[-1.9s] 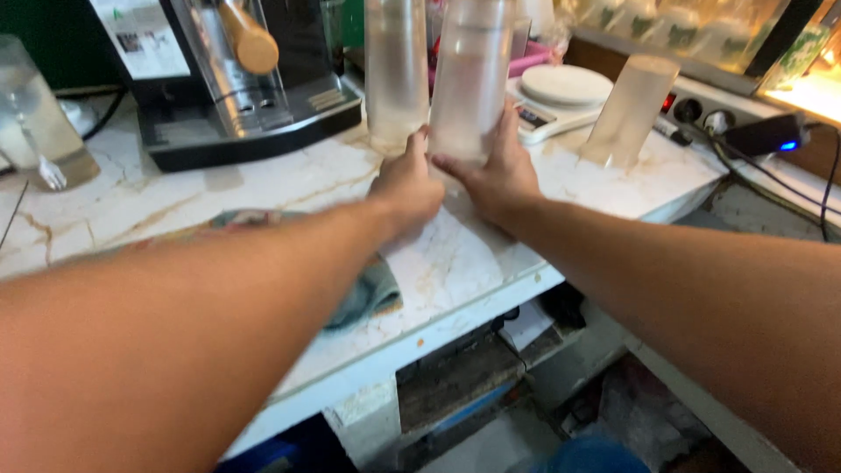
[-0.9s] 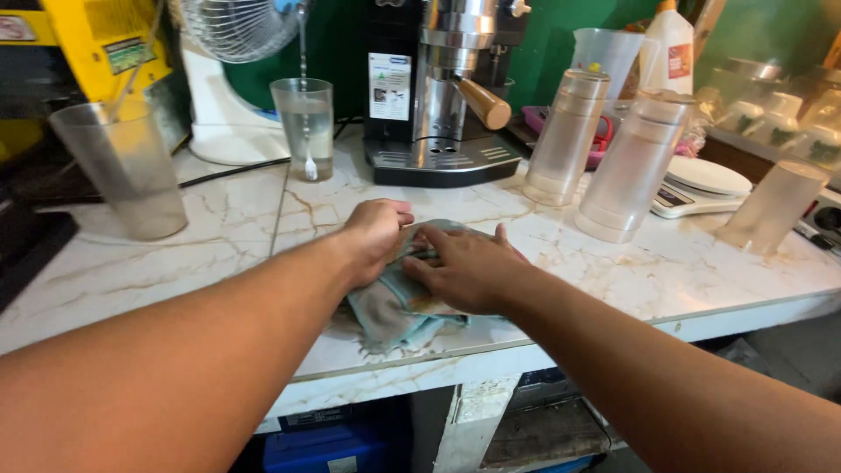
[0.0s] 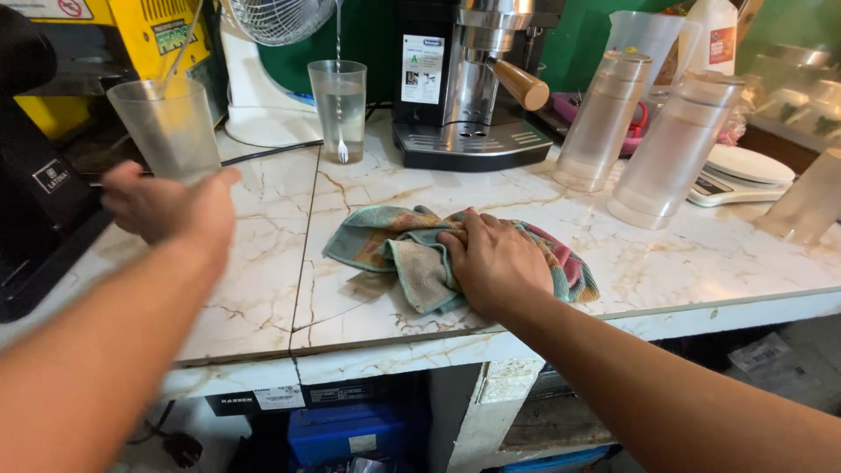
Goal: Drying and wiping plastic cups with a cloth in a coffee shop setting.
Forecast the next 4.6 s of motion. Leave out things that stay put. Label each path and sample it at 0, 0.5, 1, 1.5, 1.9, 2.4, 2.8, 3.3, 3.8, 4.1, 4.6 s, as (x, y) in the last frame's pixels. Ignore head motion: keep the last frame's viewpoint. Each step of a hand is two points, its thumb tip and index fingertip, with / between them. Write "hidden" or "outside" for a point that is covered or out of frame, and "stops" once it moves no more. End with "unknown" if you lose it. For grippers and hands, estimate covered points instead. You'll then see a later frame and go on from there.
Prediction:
teal patterned cloth: (440, 256) (443, 250) (439, 208) (481, 212) (460, 226) (476, 196) (523, 186) (529, 191) (644, 288) (762, 376) hidden
translucent plastic cup: (173, 142) (251, 165) (347, 194) (440, 222) (422, 171) (447, 263) (472, 198) (477, 261) (571, 349) (702, 468) hidden
left hand: (224, 173)/(131, 165) (282, 149)/(215, 139) (415, 203)/(435, 212) (417, 190)/(434, 200) (428, 193)/(468, 200) (455, 176)/(496, 194) (483, 152)/(522, 191) (490, 162)/(529, 222) (578, 264)/(616, 276) (774, 377)/(786, 419) unknown
right hand: (441, 235)/(467, 230) (444, 246)/(470, 230) (432, 182)/(444, 171) (485, 169)/(460, 209) (469, 184)/(458, 187) (502, 153)/(460, 188) (541, 143)/(504, 169) (540, 157)/(509, 175) (704, 225)/(617, 287) outside/(757, 385) unknown

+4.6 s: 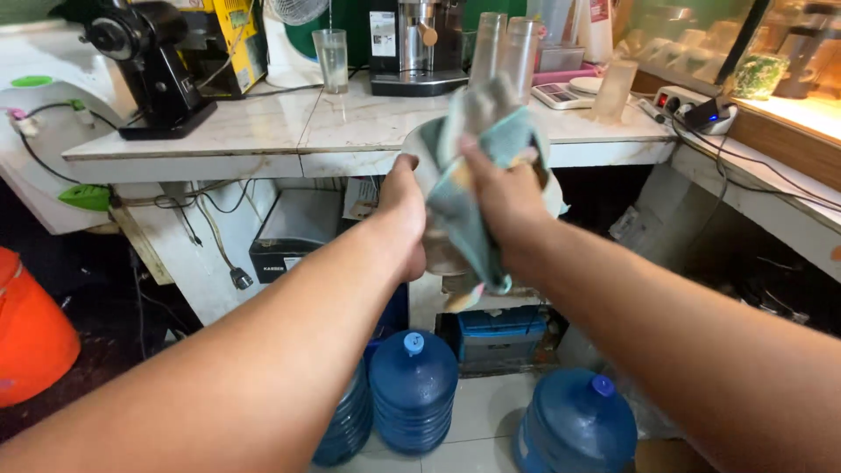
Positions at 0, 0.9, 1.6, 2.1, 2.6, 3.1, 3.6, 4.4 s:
teal patterned cloth: (473, 177) (363, 291) (289, 390) (353, 362) (336, 345) (306, 389) (400, 317) (352, 380)
translucent plastic cup: (427, 184) (281, 334) (287, 374) (292, 404) (287, 387) (251, 379) (309, 365) (240, 411)
left hand: (422, 156)/(458, 183) (263, 264)/(345, 312) (259, 307)/(327, 355) (282, 313)/(375, 365) (269, 297)/(352, 324) (261, 289)/(342, 325) (276, 298)/(371, 341) (211, 327)/(323, 379)
right hand: (467, 141)/(461, 161) (357, 256)/(332, 285) (247, 364)/(260, 357) (335, 310)/(307, 327) (325, 283)/(315, 323) (284, 346)/(313, 312) (398, 271)/(386, 298) (345, 337)/(322, 323)

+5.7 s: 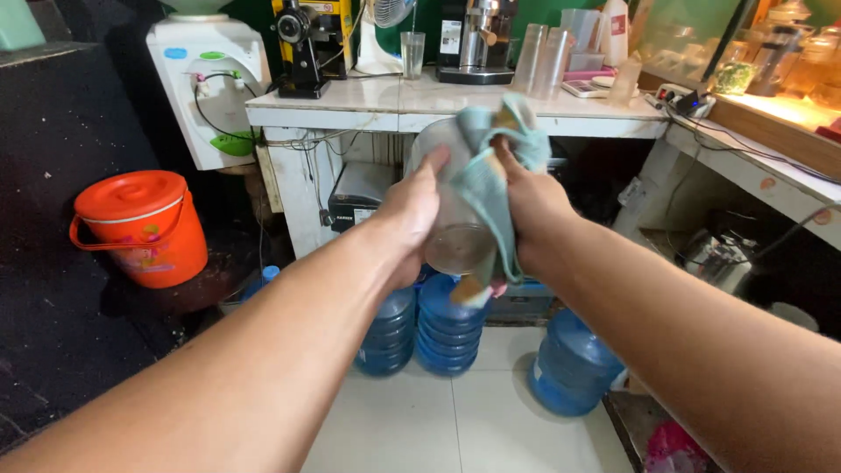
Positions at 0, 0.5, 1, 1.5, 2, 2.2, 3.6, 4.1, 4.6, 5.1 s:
teal patterned cloth: (493, 177) (514, 192) (499, 196) (532, 199) (515, 263) (537, 246) (480, 236) (471, 197) (470, 189) (475, 185)
translucent plastic cup: (453, 200) (470, 214) (458, 209) (490, 238) (471, 269) (459, 229) (381, 175) (359, 141) (347, 124) (374, 128)
left hand: (434, 147)/(479, 181) (486, 169)/(511, 195) (476, 159)/(514, 194) (494, 174)/(529, 223) (472, 322)/(469, 251) (464, 233)/(402, 227) (435, 165)/(483, 184) (424, 115)/(478, 155) (416, 83)/(442, 117) (412, 95)/(465, 122)
right hand: (496, 134)/(475, 169) (525, 151)/(491, 175) (505, 161)/(473, 190) (537, 152)/(510, 165) (510, 230)/(502, 252) (537, 218)/(534, 224) (496, 165)/(454, 191) (470, 166)/(450, 177) (438, 159)/(430, 166) (454, 150)/(435, 166)

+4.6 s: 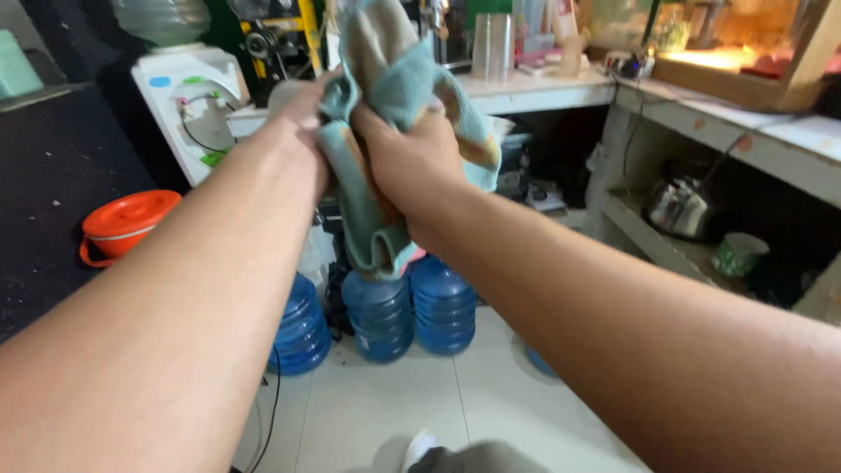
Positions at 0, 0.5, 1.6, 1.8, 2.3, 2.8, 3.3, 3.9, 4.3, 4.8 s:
teal patterned cloth: (388, 131) (399, 135) (393, 142) (409, 150) (405, 157) (393, 175) (422, 158) (445, 202) (439, 205) (425, 203)
translucent plastic cup: (294, 102) (310, 96) (337, 104) (341, 113) (351, 135) (328, 120) (357, 146) (385, 172) (386, 160) (362, 172)
left hand: (346, 62)/(375, 91) (336, 66)/(387, 88) (372, 86)/(418, 117) (370, 99)/(408, 117) (359, 97)/(406, 124) (346, 103)/(387, 93) (369, 122)/(409, 136) (407, 149)/(436, 164) (406, 150)/(438, 169) (392, 145)/(431, 163)
right hand: (353, 105)/(355, 118) (373, 104)/(366, 124) (395, 77)/(361, 105) (394, 118)/(406, 135) (387, 120)/(387, 137) (359, 147)/(367, 167) (391, 134)/(408, 154) (425, 158)/(433, 174) (421, 168)/(427, 184) (402, 174)/(411, 188)

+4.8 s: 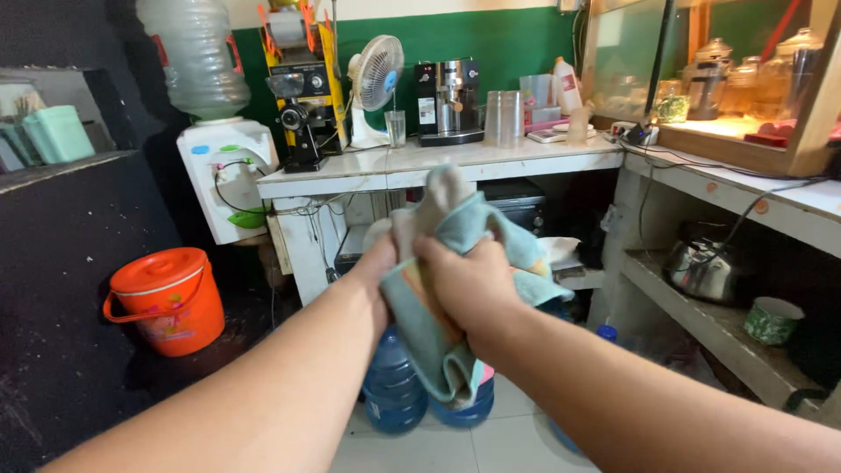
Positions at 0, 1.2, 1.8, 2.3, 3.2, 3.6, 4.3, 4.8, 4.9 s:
teal patterned cloth: (440, 269) (446, 258) (438, 279) (416, 260) (434, 312) (437, 270) (463, 252) (485, 276) (482, 278)
translucent plastic cup: (381, 236) (394, 210) (387, 233) (380, 207) (387, 311) (402, 296) (421, 290) (436, 300) (430, 294)
left hand: (409, 212)/(446, 228) (410, 204)/(449, 216) (411, 217)/(450, 228) (394, 202)/(442, 210) (397, 244)/(458, 272) (401, 234)/(454, 258) (440, 229)/(457, 276) (435, 238)/(467, 271) (432, 233)/(456, 263)
right hand: (418, 243)/(427, 254) (462, 191)/(419, 214) (435, 229)/(430, 249) (438, 185)/(395, 207) (397, 250)/(393, 262) (420, 216)/(407, 235) (465, 193)/(433, 221) (458, 226)/(461, 251) (461, 217)/(448, 249)

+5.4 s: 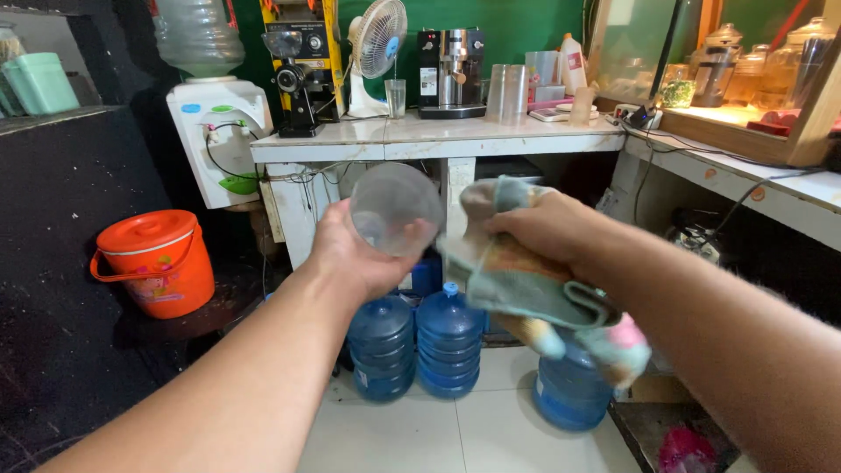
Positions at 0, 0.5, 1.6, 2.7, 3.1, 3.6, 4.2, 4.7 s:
teal patterned cloth: (532, 276) (430, 245) (420, 257) (440, 230) (428, 228) (424, 213) (416, 200) (415, 225)
translucent plastic cup: (396, 210) (371, 225) (381, 200) (430, 206) (420, 194) (406, 186) (404, 172) (401, 199)
left hand: (355, 201)/(397, 205) (358, 199)/(402, 194) (404, 170)/(412, 201) (428, 160)/(442, 179) (401, 157)/(435, 180) (414, 158)/(439, 182) (418, 143)/(438, 174) (425, 158)/(440, 203)
right hand: (487, 226)/(498, 234) (433, 272)/(398, 221) (419, 276)/(413, 260) (439, 199)/(448, 207) (421, 213)/(419, 212) (437, 196)/(415, 191) (423, 172)/(399, 167) (407, 242)/(408, 231)

